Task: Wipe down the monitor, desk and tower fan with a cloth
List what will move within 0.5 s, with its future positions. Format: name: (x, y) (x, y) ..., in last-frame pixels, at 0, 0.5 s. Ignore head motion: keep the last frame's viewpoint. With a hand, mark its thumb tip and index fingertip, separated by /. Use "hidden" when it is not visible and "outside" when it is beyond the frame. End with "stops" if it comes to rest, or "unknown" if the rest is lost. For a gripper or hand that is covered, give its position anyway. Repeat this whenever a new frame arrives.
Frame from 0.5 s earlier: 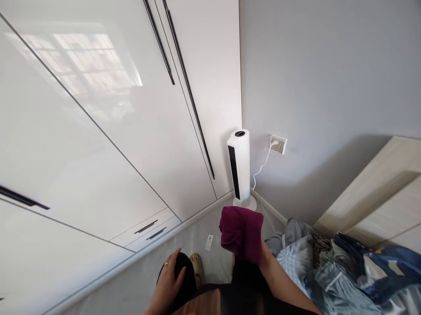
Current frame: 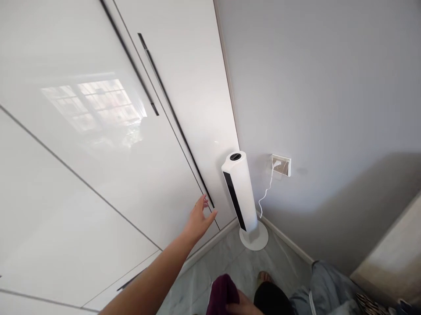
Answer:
magenta cleaning cloth: (241, 294) (235, 282)
white tower fan: (242, 199) (243, 191)
left hand: (214, 209)/(206, 194) (235, 169)/(224, 164)

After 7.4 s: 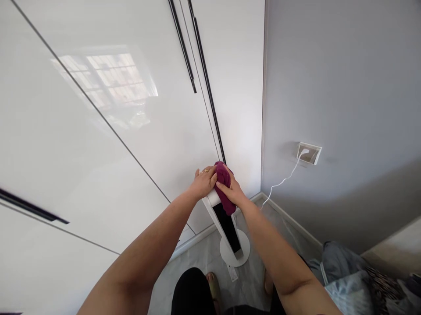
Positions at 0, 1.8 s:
magenta cleaning cloth: (225, 187) (238, 212)
white tower fan: (225, 219) (226, 201)
right hand: (215, 182)/(221, 165) (239, 217)/(237, 204)

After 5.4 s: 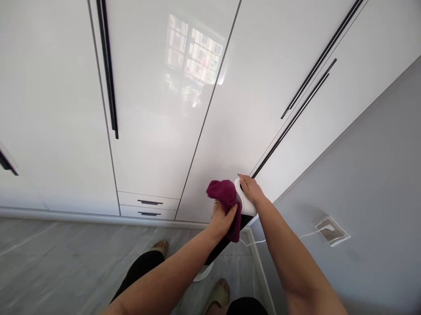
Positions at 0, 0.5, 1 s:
white tower fan: (227, 226) (229, 215) (225, 216)

